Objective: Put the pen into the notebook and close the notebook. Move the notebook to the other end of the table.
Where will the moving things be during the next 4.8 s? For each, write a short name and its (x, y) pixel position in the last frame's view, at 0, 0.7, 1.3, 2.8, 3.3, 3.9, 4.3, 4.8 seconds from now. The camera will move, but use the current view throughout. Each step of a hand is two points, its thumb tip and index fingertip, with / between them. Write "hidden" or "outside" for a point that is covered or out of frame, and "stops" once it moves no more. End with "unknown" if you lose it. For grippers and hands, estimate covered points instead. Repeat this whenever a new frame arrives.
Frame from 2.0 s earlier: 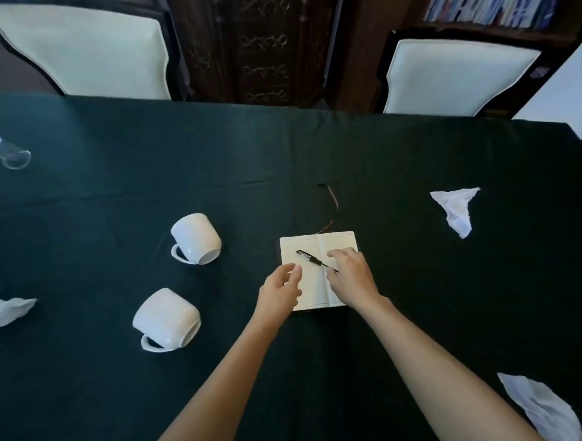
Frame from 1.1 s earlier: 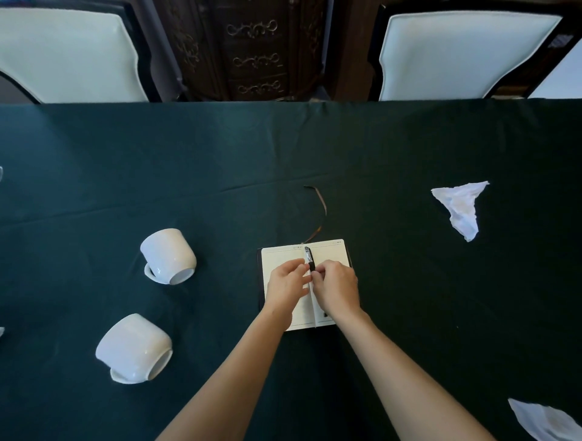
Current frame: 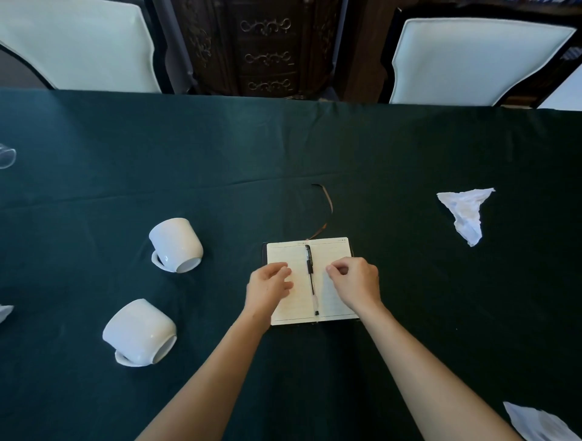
brown notebook: (311, 281) (311, 282) (328, 283) (333, 368) outside hidden hidden hidden
left hand: (285, 269)/(286, 265) (264, 274)/(256, 268) (307, 264)/(313, 268) (306, 403)/(314, 376) outside unknown
right hand: (331, 265)/(330, 269) (350, 278)/(360, 266) (355, 269)/(351, 274) (353, 407)/(349, 395) outside unknown

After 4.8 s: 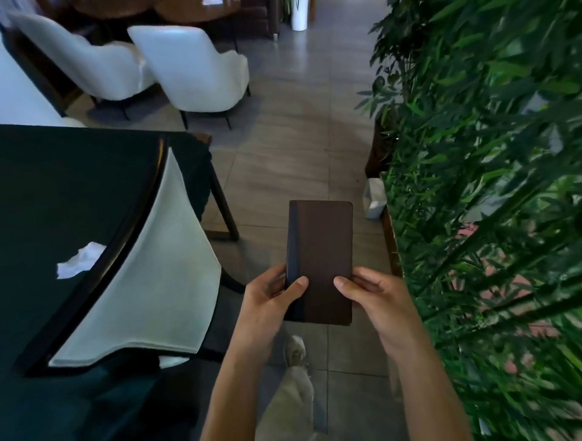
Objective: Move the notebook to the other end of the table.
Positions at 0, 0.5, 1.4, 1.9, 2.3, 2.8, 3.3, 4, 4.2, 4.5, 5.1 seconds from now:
brown notebook: (319, 262) (296, 147) (271, 54) (223, 56) (165, 49) (123, 60) (111, 84) (119, 132) stops
left hand: (302, 280)/(305, 265) (283, 167)/(286, 158) (266, 72)/(265, 69) (222, 74)/(217, 71) (116, 41)/(109, 42) (90, 57)/(99, 58) (116, 95)/(116, 96) (135, 148)/(134, 151) (140, 149)/(142, 161) (140, 148)/(138, 151) (140, 147)/(143, 154)
right hand: (338, 281)/(334, 267) (312, 170)/(311, 162) (285, 66)/(281, 62) (237, 65)/(231, 60) (181, 56)/(173, 52) (139, 61)/(132, 60) (121, 87)/(119, 91) (128, 131)/(130, 138) (132, 135)/(136, 139) stops

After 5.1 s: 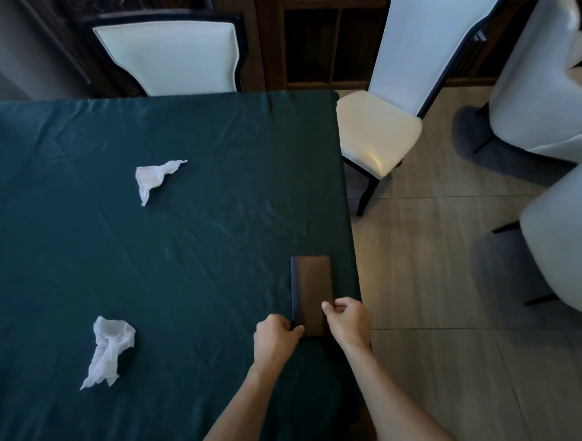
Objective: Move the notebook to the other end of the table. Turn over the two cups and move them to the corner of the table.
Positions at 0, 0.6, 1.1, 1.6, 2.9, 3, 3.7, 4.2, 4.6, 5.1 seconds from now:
brown notebook: (312, 296) (309, 292) (308, 294) (311, 318) hidden hidden hidden hidden hidden hidden
left hand: (300, 327)/(287, 339) (308, 344)/(314, 307) (307, 350)/(313, 308) (298, 373)/(283, 342) outside outside outside outside outside outside
right hand: (327, 302)/(335, 300) (319, 341)/(319, 318) (319, 329)/(319, 305) (323, 373)/(329, 337) outside outside outside outside outside outside

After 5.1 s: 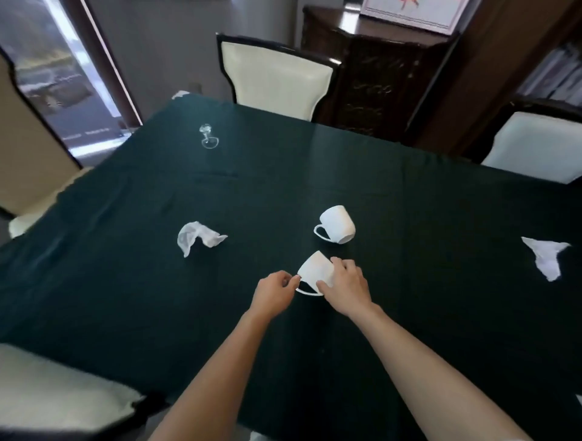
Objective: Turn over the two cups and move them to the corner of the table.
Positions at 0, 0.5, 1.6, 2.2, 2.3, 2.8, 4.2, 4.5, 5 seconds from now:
white mug: (317, 272) (315, 270) (295, 273) stops
white mug: (337, 225) (337, 225) (337, 225) (337, 225) (337, 225) (336, 223) (351, 240) (344, 279) (329, 291)
left hand: (297, 277)/(293, 282) (293, 281)/(302, 272) (278, 263)/(291, 269) (268, 265)/(281, 273) (268, 263)/(280, 272) (300, 218)/(303, 223) (335, 221)/(345, 227) (335, 272)/(340, 271) (324, 294)/(330, 286)
right hand: (319, 282)/(335, 261) (307, 281)/(326, 256) (290, 295)/(301, 260) (292, 300)/(296, 262) (296, 301)/(298, 261) (329, 235)/(342, 214) (342, 253)/(363, 225) (340, 298)/(353, 263) (330, 311)/(336, 275)

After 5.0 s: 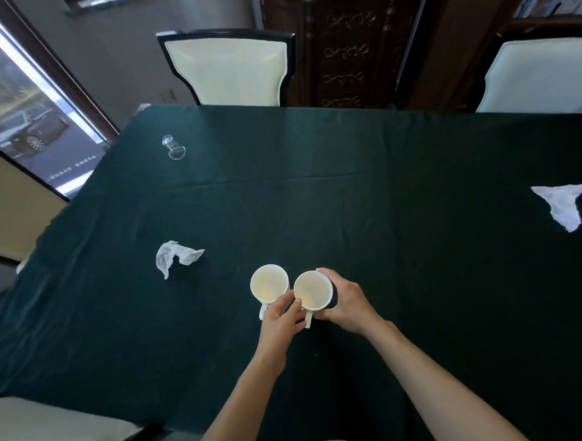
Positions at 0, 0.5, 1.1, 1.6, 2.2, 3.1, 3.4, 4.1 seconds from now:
white mug: (269, 284) (269, 284) (268, 286) (268, 282) (244, 314) outside outside outside
white mug: (313, 291) (313, 291) (312, 292) (312, 291) (302, 314) outside outside outside
left hand: (300, 300)/(306, 290) (283, 308)/(288, 298) (265, 309)/(271, 309) (266, 302)/(275, 317) (240, 324)/(247, 356) outside outside outside
right hand: (311, 315)/(314, 274) (311, 316)/(329, 271) (301, 317)/(304, 317) (305, 311)/(292, 318) (310, 324)/(299, 354) outside outside outside

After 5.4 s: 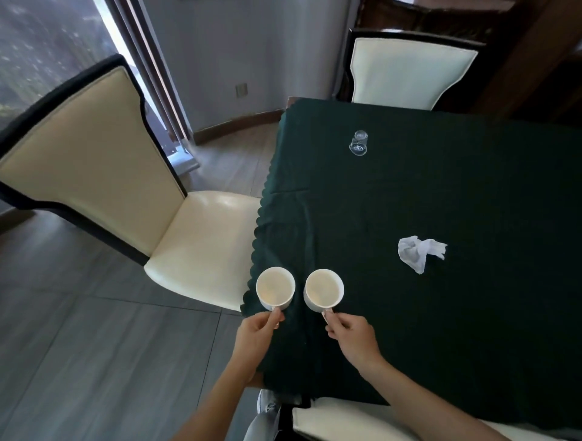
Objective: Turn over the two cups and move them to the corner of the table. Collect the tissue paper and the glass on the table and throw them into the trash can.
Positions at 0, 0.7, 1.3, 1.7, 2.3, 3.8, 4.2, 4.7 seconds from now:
white mug: (324, 290) (340, 283) (340, 283) (340, 283) (340, 283) (340, 283) hidden hidden
crumpled white tissue: (420, 251) (414, 248) (380, 232) (354, 193) (340, 188) outside outside outside
small clear glass: (359, 143) (359, 143) (359, 143) (359, 143) (356, 138) outside outside outside
left hand: (277, 310)/(286, 321) (337, 224)/(339, 230) (391, 222)/(381, 212) (356, 191)/(363, 188) (343, 181)/(344, 181) outside outside outside
right hand: (328, 312)/(323, 330) (414, 255)/(420, 238) (393, 224)/(390, 222) (358, 171)/(353, 175) (354, 141)/(355, 129) outside outside outside

